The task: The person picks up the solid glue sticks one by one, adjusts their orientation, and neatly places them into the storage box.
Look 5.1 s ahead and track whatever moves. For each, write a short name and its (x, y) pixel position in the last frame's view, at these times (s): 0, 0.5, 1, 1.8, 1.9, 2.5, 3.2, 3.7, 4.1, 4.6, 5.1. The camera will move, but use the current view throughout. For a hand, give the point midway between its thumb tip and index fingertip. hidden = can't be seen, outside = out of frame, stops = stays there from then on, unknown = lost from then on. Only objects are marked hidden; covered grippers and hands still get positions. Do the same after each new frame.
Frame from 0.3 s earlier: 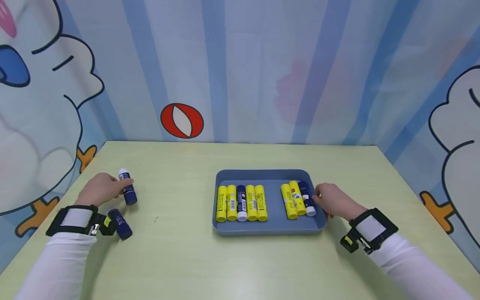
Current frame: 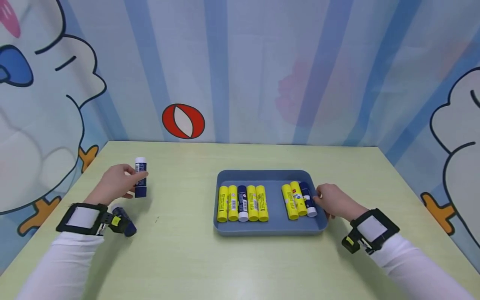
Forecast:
dark blue glue stick with white base: (141, 177) (192, 177) (231, 193) (257, 203) (258, 204) (274, 190) (282, 199) stops
left hand: (151, 174) (197, 178) (230, 194) (254, 203) (255, 204) (226, 179) (218, 197) stops
right hand: (308, 198) (309, 198) (310, 197) (263, 203) (263, 204) (281, 196) (285, 205) (279, 205) (278, 205) (295, 184) (310, 193)

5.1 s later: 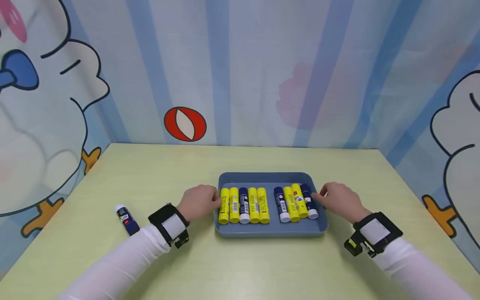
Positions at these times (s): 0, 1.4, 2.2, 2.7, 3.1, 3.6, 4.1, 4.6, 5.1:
dark blue glue stick with red logo: (127, 220) (127, 220) (128, 220) (126, 216) (130, 210) (175, 188) (234, 185) (252, 196) (254, 197)
left hand: (218, 200) (137, 209) (134, 211) (135, 220) (139, 213) (181, 192) (230, 188) (244, 197) (245, 195)
right hand: (311, 195) (309, 198) (308, 198) (309, 198) (308, 198) (303, 176) (264, 178) (256, 196) (260, 197)

